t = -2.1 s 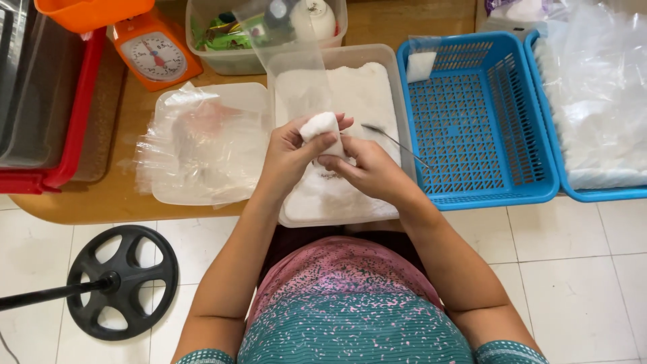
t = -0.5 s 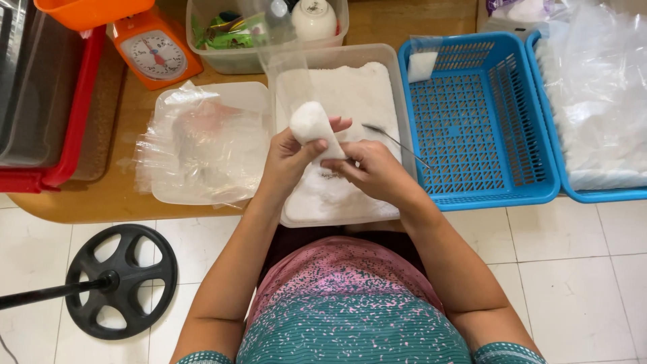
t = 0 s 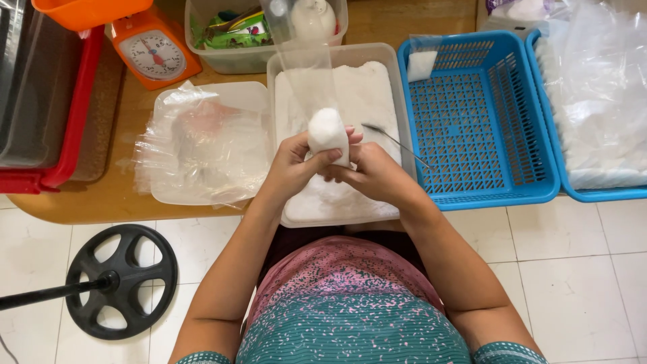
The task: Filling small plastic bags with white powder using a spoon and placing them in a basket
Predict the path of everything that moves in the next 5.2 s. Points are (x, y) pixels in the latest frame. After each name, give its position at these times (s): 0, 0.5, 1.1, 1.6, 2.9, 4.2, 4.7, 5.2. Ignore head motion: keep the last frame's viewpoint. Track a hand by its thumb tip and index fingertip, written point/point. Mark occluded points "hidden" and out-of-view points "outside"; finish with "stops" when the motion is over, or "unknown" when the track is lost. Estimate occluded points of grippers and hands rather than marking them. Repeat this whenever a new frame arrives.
clear plastic bag with white powder: (322, 117) (315, 123) (332, 130) (279, 135) (293, 115) stops
left hand: (344, 154)/(348, 132) (324, 149)/(326, 135) (334, 161)/(344, 135) (256, 151)/(227, 151) (257, 127)/(241, 124) stops
right hand: (320, 170)/(331, 177) (322, 165)/(327, 130) (367, 67)/(349, 58) (322, 130)/(333, 80) (346, 110)/(344, 112) (350, 108)/(347, 114) (348, 110)/(348, 115) (349, 114)/(349, 119)

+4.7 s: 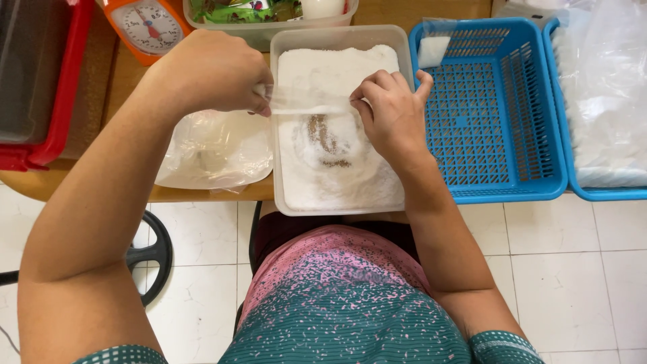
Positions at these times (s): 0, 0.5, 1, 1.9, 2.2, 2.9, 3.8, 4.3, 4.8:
clear plastic bag with white powder: (301, 101) (301, 101) (301, 102) (302, 101) (302, 102) (302, 102) (302, 99) (287, 87) (323, 94)
left hand: (262, 112)/(248, 106) (260, 108)/(244, 106) (259, 109)/(246, 101) (258, 106)/(246, 106) (259, 107)/(246, 103) (256, 104)/(247, 111) (255, 104)/(246, 109) (253, 108)/(253, 105) (342, 92)/(350, 70)
right hand: (357, 97)/(357, 103) (358, 102)/(357, 106) (356, 105)/(357, 109) (353, 98)/(356, 106) (354, 102)/(357, 109) (352, 99)/(356, 104) (353, 99)/(353, 106) (372, 89)/(369, 61) (319, 144)/(328, 133)

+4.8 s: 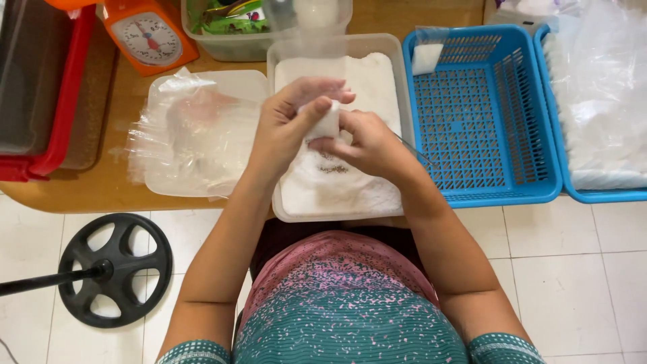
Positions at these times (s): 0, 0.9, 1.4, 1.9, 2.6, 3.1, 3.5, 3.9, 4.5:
clear plastic bag with white powder: (317, 101) (318, 108) (317, 105) (308, 105) (311, 110) (329, 115) (328, 111) (335, 94) (275, 112)
left hand: (335, 100)/(343, 78) (341, 129)/(337, 116) (337, 140)/(339, 104) (336, 138)/(336, 105) (327, 127)/(336, 118) (334, 145)/(349, 135) (336, 149)/(348, 131) (335, 135)/(341, 122) (257, 124)/(238, 135)
right hand: (315, 150)/(324, 139) (312, 150)/(319, 157) (315, 151)/(325, 169) (318, 152)/(329, 164) (326, 154)/(337, 167) (329, 86)/(313, 70) (342, 33)/(327, 22) (396, 14)/(385, 1) (338, 109)/(333, 44)

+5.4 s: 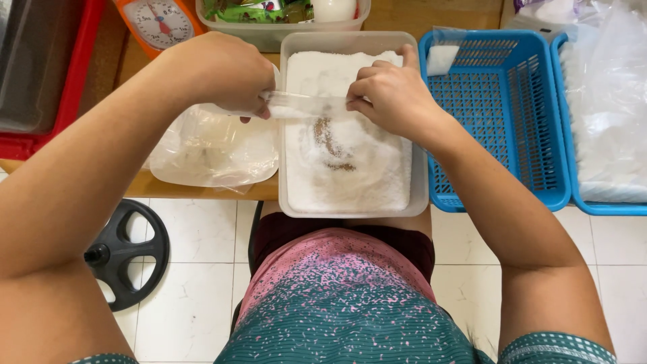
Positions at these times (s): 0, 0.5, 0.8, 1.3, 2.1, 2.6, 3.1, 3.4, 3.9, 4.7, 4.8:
clear plastic bag with white powder: (303, 105) (307, 103) (308, 98) (307, 94) (301, 94) (302, 93) (303, 93) stops
left hand: (262, 114)/(243, 116) (264, 112)/(245, 114) (266, 106)/(246, 108) (265, 102)/(243, 102) (255, 100)/(234, 106) (257, 98)/(233, 106) (259, 97)/(235, 105) (260, 99)/(235, 106) (262, 95)/(237, 103) stops
right hand: (352, 99)/(357, 106) (354, 103)/(360, 107) (352, 95)/(359, 101) (350, 91)/(354, 92) (343, 99)/(355, 96) (349, 93)/(352, 98) (349, 95)/(353, 98) (346, 99)/(354, 99) stops

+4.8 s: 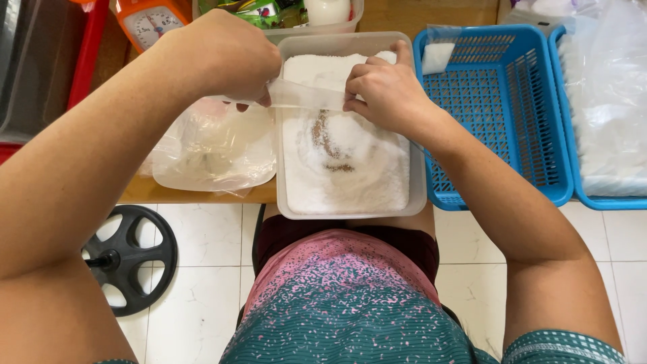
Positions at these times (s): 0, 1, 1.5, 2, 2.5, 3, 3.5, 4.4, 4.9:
clear plastic bag with white powder: (302, 95) (286, 76) (341, 114) (339, 118) (347, 141) (349, 147) (345, 139) (336, 134) (331, 128)
left hand: (257, 100)/(235, 106) (287, 105)/(299, 98) (339, 115)/(372, 99) (324, 101)/(358, 101) (359, 156)/(363, 124) (356, 148)/(358, 144) (346, 134)/(356, 111) (353, 158)/(347, 111) (351, 148)/(346, 113)
right hand: (344, 103)/(355, 102) (337, 156)/(343, 124) (329, 164)/(328, 170) (333, 164)/(325, 168) (339, 161)/(333, 176) (365, 147)/(358, 171) (334, 179)/(336, 189) (346, 160)/(355, 183) (352, 152)/(359, 175)

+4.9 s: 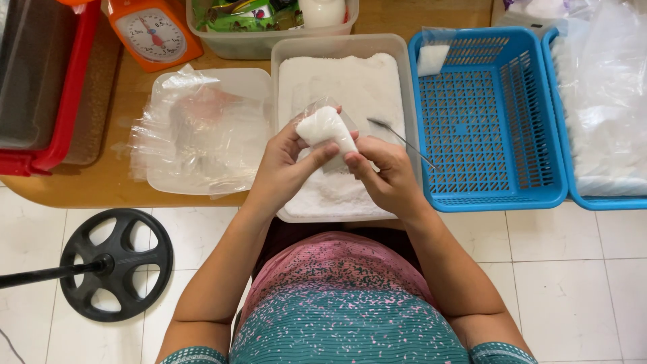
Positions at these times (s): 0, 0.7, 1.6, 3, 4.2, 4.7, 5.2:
clear plastic bag with white powder: (326, 130) (340, 142) (323, 127) (327, 105) (295, 95) stops
left hand: (346, 151)/(340, 116) (353, 153)/(357, 126) (334, 147)/(340, 136) (303, 130)/(299, 137) (253, 104)/(236, 97) (257, 97)/(233, 95) (264, 96)/(239, 93)
right hand: (347, 155)/(354, 177) (335, 168)/(335, 187) (358, 151)/(333, 144) (429, 66)/(421, 45) (342, 102)/(355, 102) (340, 107)/(354, 99) (335, 106)/(349, 101)

